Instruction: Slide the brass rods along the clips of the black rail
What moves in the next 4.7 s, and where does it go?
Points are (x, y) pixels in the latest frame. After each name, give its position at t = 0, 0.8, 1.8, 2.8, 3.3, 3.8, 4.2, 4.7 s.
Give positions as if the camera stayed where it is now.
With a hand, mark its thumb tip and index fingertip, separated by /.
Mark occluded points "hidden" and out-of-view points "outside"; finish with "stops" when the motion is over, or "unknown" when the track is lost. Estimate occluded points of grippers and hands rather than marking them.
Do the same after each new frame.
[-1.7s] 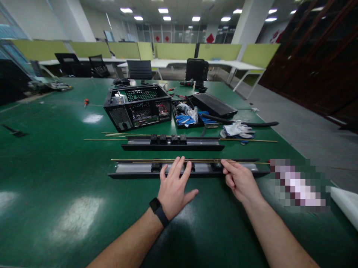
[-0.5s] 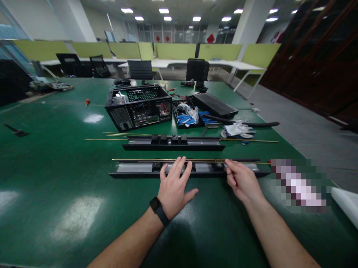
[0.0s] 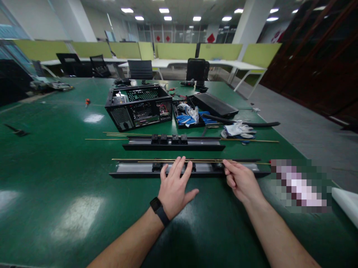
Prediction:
long thin brass rod: (242, 162) (244, 162) (246, 163) (249, 163) stops

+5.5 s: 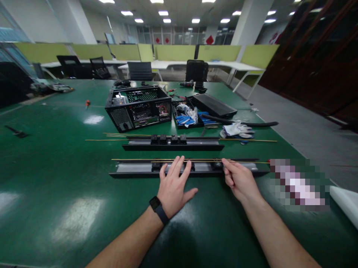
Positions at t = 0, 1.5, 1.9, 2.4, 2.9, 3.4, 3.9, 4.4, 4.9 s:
long thin brass rod: (253, 162) (254, 162) (250, 161) (241, 161) (228, 161) (223, 161) (209, 161) (199, 161) (184, 161)

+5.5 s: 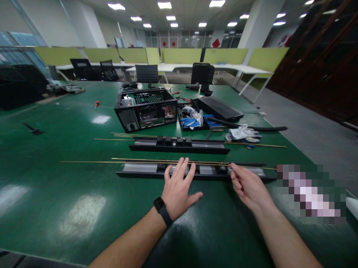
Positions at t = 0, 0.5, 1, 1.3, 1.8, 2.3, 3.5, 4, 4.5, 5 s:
long thin brass rod: (176, 163) (169, 163) (158, 163) (150, 163) (145, 163) (145, 163) (138, 164) (135, 163) (129, 163) (128, 162)

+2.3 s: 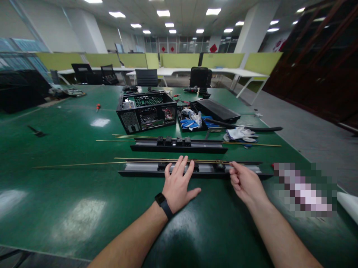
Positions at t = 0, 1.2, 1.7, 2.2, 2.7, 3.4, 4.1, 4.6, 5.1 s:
long thin brass rod: (147, 162) (140, 162) (137, 162) (131, 162) (131, 160) (134, 160) (138, 160) (137, 161) (141, 161)
left hand: (198, 188)/(195, 163) (198, 187)/(194, 162) (197, 185)/(194, 162) (197, 185)/(194, 161) (198, 184)/(193, 160) (196, 183)/(193, 160) (195, 180)/(188, 158) stops

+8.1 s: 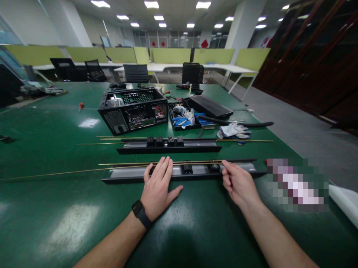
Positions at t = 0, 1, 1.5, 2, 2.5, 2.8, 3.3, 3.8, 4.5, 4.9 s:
long thin brass rod: (120, 167) (121, 168) (123, 167) (126, 167) (131, 167) (132, 167) (134, 167) (138, 166) (144, 165) (147, 166)

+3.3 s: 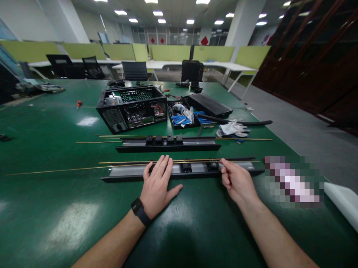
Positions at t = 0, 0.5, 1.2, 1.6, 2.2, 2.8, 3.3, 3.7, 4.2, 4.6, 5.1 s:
long thin brass rod: (133, 165) (138, 164) (143, 164) (146, 164) (148, 164) (151, 164) (159, 164) (162, 164) (166, 164) stops

